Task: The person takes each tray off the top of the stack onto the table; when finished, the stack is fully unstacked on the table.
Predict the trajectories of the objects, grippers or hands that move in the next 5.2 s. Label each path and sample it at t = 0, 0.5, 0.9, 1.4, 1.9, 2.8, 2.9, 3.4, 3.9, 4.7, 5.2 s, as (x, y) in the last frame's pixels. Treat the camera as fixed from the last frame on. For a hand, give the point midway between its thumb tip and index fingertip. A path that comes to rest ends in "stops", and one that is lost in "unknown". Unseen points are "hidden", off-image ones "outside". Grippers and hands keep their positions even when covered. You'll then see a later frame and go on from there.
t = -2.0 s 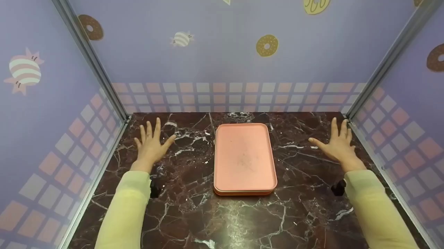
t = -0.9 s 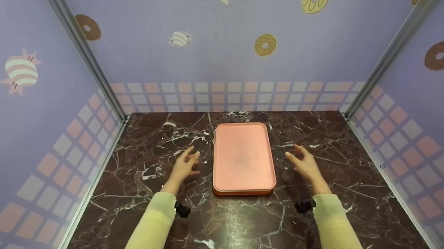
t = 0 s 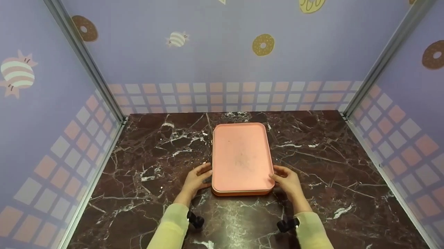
pink tray: (242, 156) (244, 155) (253, 155) (257, 155) (258, 155) (275, 149) (279, 148) (294, 137) (297, 134) (294, 134) (292, 130)
right hand: (268, 168) (272, 169) (281, 167) (284, 170) (283, 172) (302, 167) (305, 166) (320, 156) (323, 149) (317, 145) (317, 143)

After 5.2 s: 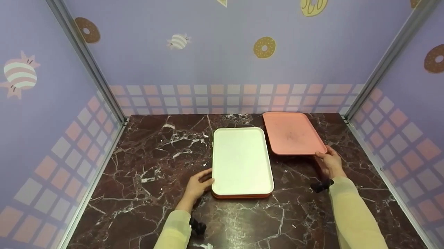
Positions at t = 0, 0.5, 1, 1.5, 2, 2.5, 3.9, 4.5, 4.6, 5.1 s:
right hand: (318, 146) (316, 150) (314, 154) (315, 154) (318, 154) (321, 155) (283, 169) (269, 175) stops

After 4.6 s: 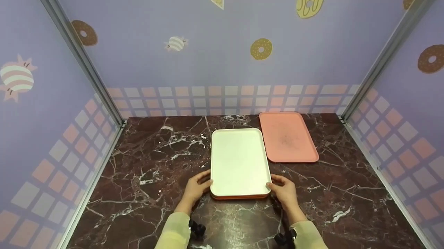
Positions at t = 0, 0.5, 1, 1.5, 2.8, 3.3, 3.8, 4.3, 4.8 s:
white tray: (240, 161) (241, 160) (244, 162) (249, 166) (256, 167) (257, 167) (259, 166) (266, 166) (283, 160)
right hand: (266, 176) (268, 175) (273, 175) (280, 176) (282, 183) (286, 183) (289, 182) (298, 181) (315, 179)

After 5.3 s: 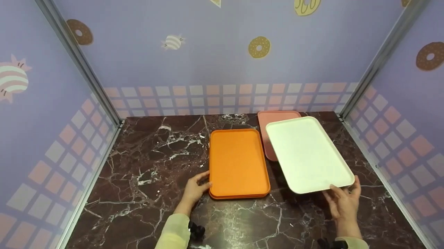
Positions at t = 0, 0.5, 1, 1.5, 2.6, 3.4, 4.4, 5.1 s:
white tray: (308, 154) (335, 152) (351, 155) (352, 159) (350, 160) stops
right hand: (338, 177) (364, 178) (379, 180) (381, 182) (375, 182) (378, 186) (374, 184) (341, 175)

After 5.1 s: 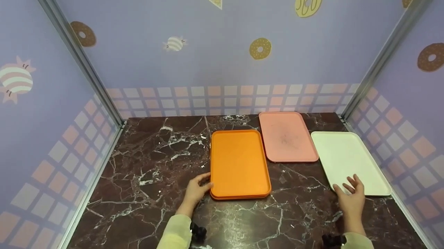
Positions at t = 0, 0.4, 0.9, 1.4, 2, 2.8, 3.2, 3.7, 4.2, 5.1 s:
light orange tray: (239, 162) (239, 162) (239, 162) (239, 162) (239, 162) (232, 161) (232, 160) (224, 160) (224, 160) (219, 160)
left hand: (210, 175) (211, 175) (210, 176) (210, 175) (209, 175) (201, 177) (204, 182) (191, 178) (197, 181) (191, 179)
right hand: (342, 176) (308, 174) (279, 173) (268, 175) (267, 175) (264, 176) stops

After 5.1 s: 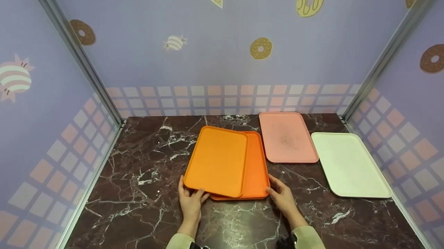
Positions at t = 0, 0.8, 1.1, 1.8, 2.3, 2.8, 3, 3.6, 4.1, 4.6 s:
light orange tray: (218, 160) (208, 159) (201, 155) (182, 146) (178, 139) (184, 138) stops
left hand: (190, 179) (181, 179) (174, 177) (157, 167) (153, 159) (159, 155) stops

